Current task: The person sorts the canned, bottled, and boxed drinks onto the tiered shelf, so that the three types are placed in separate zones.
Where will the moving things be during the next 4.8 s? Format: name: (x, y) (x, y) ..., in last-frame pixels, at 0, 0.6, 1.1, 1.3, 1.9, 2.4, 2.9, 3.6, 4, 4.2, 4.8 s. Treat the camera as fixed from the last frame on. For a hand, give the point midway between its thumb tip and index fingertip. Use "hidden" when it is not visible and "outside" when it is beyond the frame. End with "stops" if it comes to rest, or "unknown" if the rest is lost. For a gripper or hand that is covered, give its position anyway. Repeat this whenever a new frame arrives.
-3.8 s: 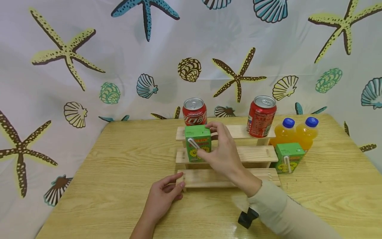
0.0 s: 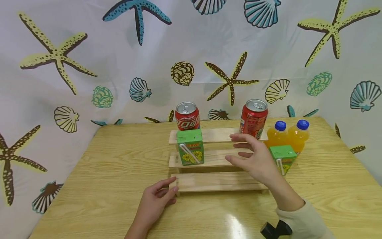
right hand: (215, 144) (215, 149) (221, 145) (225, 145) (232, 145) (244, 146) (252, 144) (263, 145) (267, 146) stops

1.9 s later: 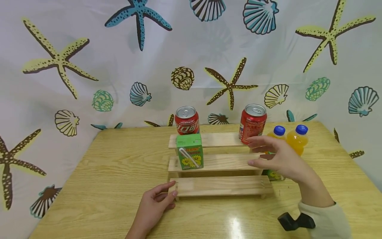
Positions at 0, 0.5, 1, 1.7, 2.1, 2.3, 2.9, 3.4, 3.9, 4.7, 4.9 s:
green juice box: (275, 173) (275, 173) (275, 173) (275, 173) (275, 173) (275, 173) (275, 173) (275, 173) (275, 173) (283, 165) (284, 166)
right hand: (232, 148) (243, 150) (251, 148) (262, 149) (266, 150) (267, 150) (269, 150) (268, 151) (267, 152) stops

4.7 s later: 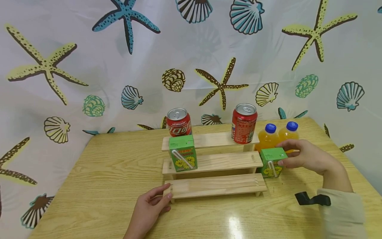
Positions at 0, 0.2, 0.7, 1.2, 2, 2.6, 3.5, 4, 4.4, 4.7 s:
green juice box: (272, 163) (273, 164) (273, 164) (275, 162) (277, 158) (280, 153) (277, 150) (271, 148) (265, 146) (262, 147)
right hand: (258, 152) (259, 153) (259, 153) (261, 151) (264, 147) (268, 142) (267, 138) (262, 136) (256, 136) (252, 135)

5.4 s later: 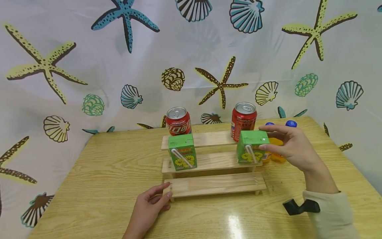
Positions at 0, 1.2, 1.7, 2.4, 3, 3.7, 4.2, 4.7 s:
right hand: (242, 136) (239, 136) (239, 135) (240, 135) (241, 135) (246, 136) (249, 135) (254, 134)

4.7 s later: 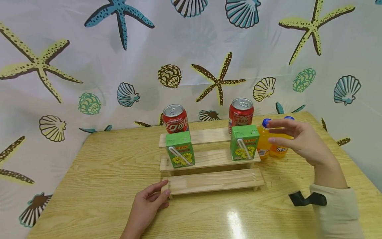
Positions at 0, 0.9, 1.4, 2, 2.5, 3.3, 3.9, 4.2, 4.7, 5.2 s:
right hand: (251, 131) (259, 128) (262, 127) (266, 126) (269, 125) (270, 124) (270, 124) stops

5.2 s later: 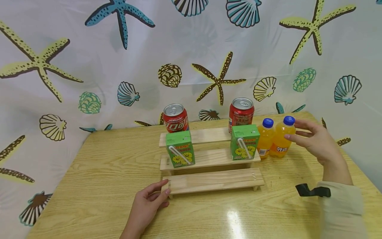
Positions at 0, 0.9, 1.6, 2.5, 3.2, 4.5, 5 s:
orange soda bottle with blue cap: (283, 137) (283, 137) (283, 137) (285, 137) (290, 134) (294, 130) (294, 132)
right hand: (269, 126) (262, 130) (260, 132) (263, 131) (268, 128) stops

